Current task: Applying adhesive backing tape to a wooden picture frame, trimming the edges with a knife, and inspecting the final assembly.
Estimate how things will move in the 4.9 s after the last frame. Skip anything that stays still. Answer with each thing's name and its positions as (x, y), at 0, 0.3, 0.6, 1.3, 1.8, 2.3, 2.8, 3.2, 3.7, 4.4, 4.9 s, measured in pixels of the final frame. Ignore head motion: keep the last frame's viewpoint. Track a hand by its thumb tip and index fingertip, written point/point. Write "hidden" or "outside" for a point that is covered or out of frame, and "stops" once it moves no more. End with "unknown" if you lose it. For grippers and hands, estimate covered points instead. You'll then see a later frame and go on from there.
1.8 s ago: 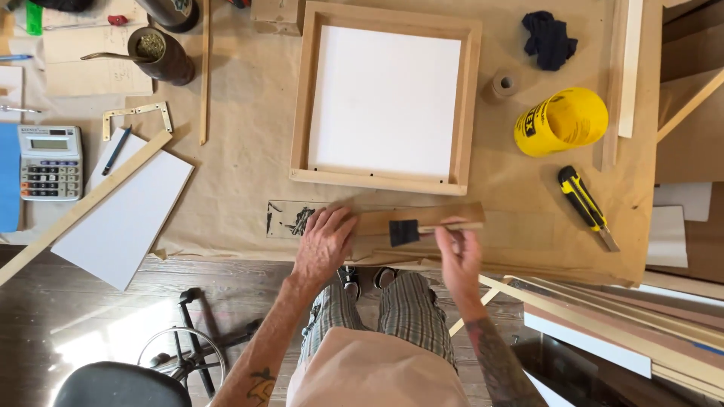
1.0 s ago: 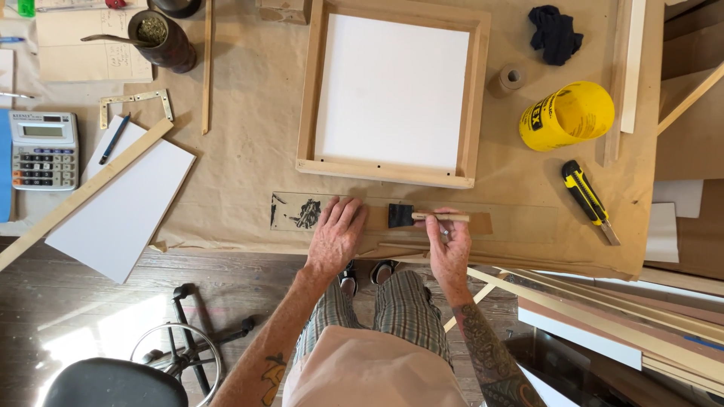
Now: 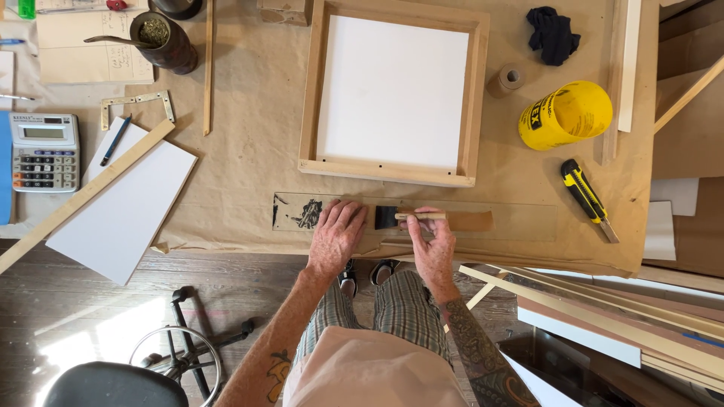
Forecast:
black foam brush with wooden handle: (407, 216) (415, 217) (447, 221) (525, 225) (418, 223) (525, 235) (403, 215) (518, 228) (438, 199) (330, 219) (370, 208)
left hand: (364, 220)/(366, 208) (365, 221)/(366, 209) (366, 222)/(366, 211) (361, 223)/(363, 213) (362, 221)/(365, 211) (361, 223)/(364, 214) (358, 225)/(358, 211) (359, 227)/(361, 209) (450, 257)/(434, 230) (462, 255)/(432, 223) (460, 258)/(432, 225)
right hand: (410, 218)/(414, 213) (417, 218)/(420, 214) (448, 224)/(453, 218) (527, 227)/(534, 226) (419, 227)/(423, 220) (522, 237)/(531, 234) (401, 221)/(406, 214) (516, 231)/(521, 231) (433, 207)/(432, 193) (326, 225)/(339, 215) (372, 215)/(367, 208)

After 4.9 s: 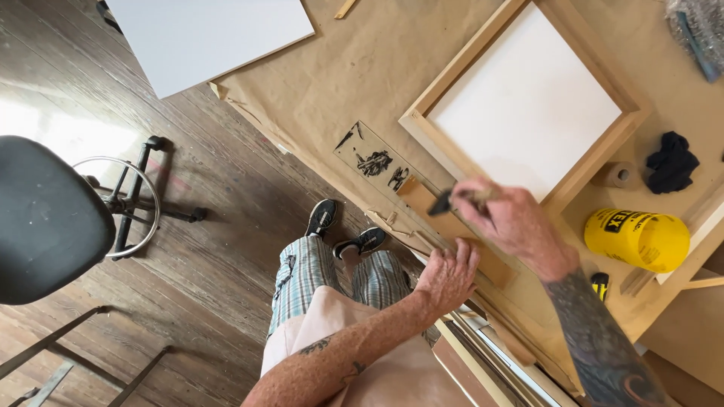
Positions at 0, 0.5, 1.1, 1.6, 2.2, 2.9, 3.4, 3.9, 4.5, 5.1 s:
brown paper tape strip: (452, 227) (450, 227) (451, 230) (441, 221) (442, 222) (455, 239) (477, 246) (459, 192) (540, 199) (479, 175)
black foam brush with wooden handle: (458, 199) (402, 169) (415, 193) (446, 210) (685, 237) (649, 232) stops
left hand: (472, 291)/(471, 248) (476, 289)/(473, 244) (474, 287)/(473, 242) (471, 284)/(470, 245) (441, 258)/(461, 235) (445, 251)/(468, 235) (447, 251)/(463, 217) (384, 202)/(393, 150) (414, 138)/(432, 117) (421, 111)/(438, 81)
right hand: (458, 207)/(453, 197) (403, 171)/(405, 166) (407, 196)/(410, 185) (442, 214)/(451, 215) (714, 244)/(703, 236) (599, 332)/(623, 285) (543, 290)/(552, 285) (531, 221)/(545, 198) (646, 273)/(665, 264) (524, 235)/(526, 240)

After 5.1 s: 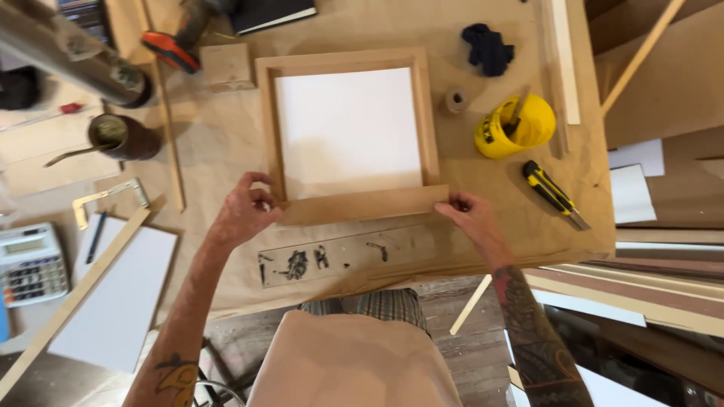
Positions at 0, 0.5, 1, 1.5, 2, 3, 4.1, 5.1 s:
left hand: (279, 215)/(271, 185) (278, 215)/(270, 188) (277, 216)/(270, 191) (277, 216)/(268, 190) (275, 216)/(268, 189) (272, 221)/(256, 209) stops

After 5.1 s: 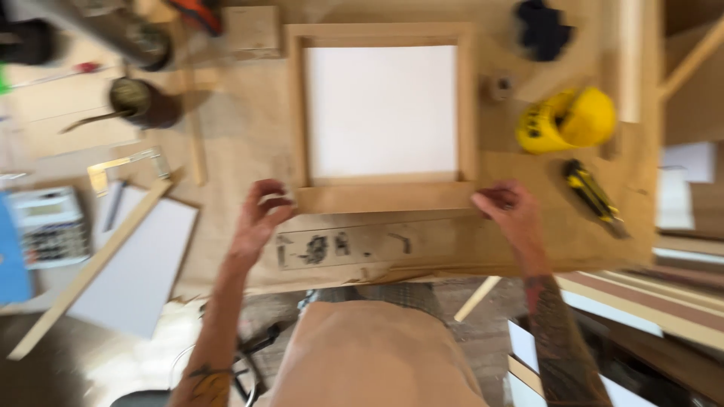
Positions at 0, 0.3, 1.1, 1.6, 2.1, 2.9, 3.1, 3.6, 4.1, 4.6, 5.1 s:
left hand: (292, 206)/(279, 184) (306, 190)/(285, 177) (328, 227)/(314, 197) (343, 241)/(328, 206) (341, 239)/(324, 206) (305, 199)/(269, 170) (300, 151)/(264, 131) (290, 145)/(264, 126) (291, 143)/(260, 127) (281, 145)/(263, 126) (274, 192)/(260, 161)
right hand: (474, 199)/(491, 189) (480, 183)/(491, 181) (403, 224)/(405, 207) (340, 241)/(325, 211) (433, 239)/(442, 204) (497, 200)/(518, 171) (489, 141)/(505, 122) (492, 133)/(495, 123) (493, 136)/(494, 134) (501, 138)/(494, 140) (497, 174)/(494, 160)

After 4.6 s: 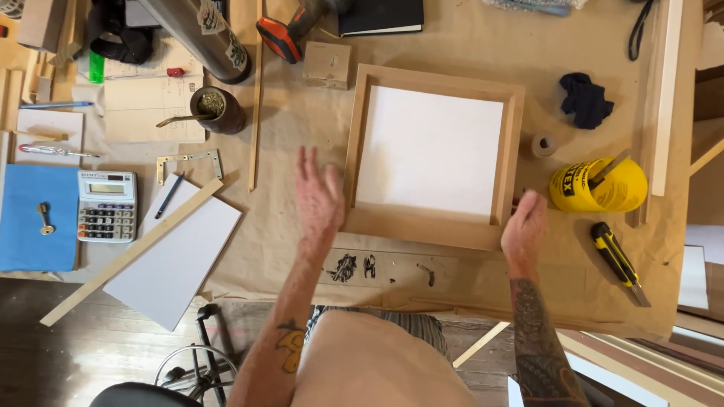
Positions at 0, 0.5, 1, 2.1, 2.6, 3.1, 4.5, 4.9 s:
left hand: (331, 166)/(317, 147) (316, 208)/(310, 178) (354, 259)/(350, 221) (353, 187)/(328, 158) (342, 151)/(315, 119) (341, 162)/(314, 140) outside/(530, 378) (355, 263)/(353, 255)
right hand: (535, 192)/(526, 192) (531, 225)/(528, 211) (338, 269)/(344, 224) (520, 216)/(545, 199) (535, 178)/(554, 159) (534, 189)/(544, 175) (603, 245)/(647, 205) (630, 275)/(627, 246)

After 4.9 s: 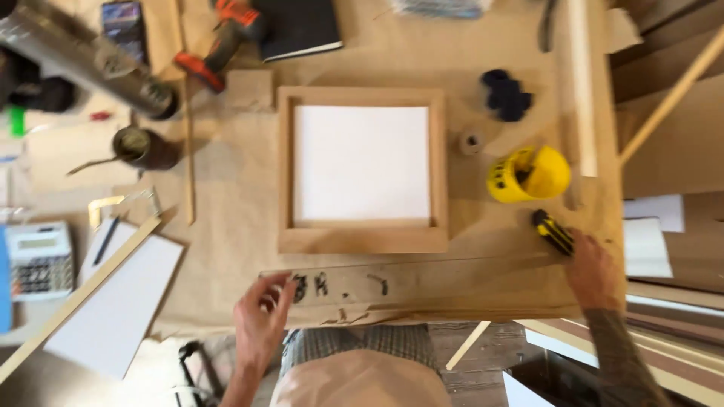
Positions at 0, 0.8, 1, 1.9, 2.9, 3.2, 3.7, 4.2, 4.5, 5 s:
yellow and black utility knife: (558, 235) (316, 302) (275, 291) (271, 266) (269, 271) (273, 270) (274, 273) (274, 290) (276, 301) (280, 302)
left hand: (295, 287)/(295, 279) (276, 231)/(275, 226) (281, 226)/(276, 223) (284, 224)/(278, 225) (282, 222)/(276, 218) stops
right hand: (579, 261)/(572, 232) (300, 292)/(318, 277) (264, 279)/(275, 260) (261, 260)/(267, 240) (262, 264)/(265, 244) (264, 262)/(268, 241) (264, 269)/(269, 249) (265, 285)/(270, 265) (266, 297)/(271, 277) (268, 296)/(280, 276)

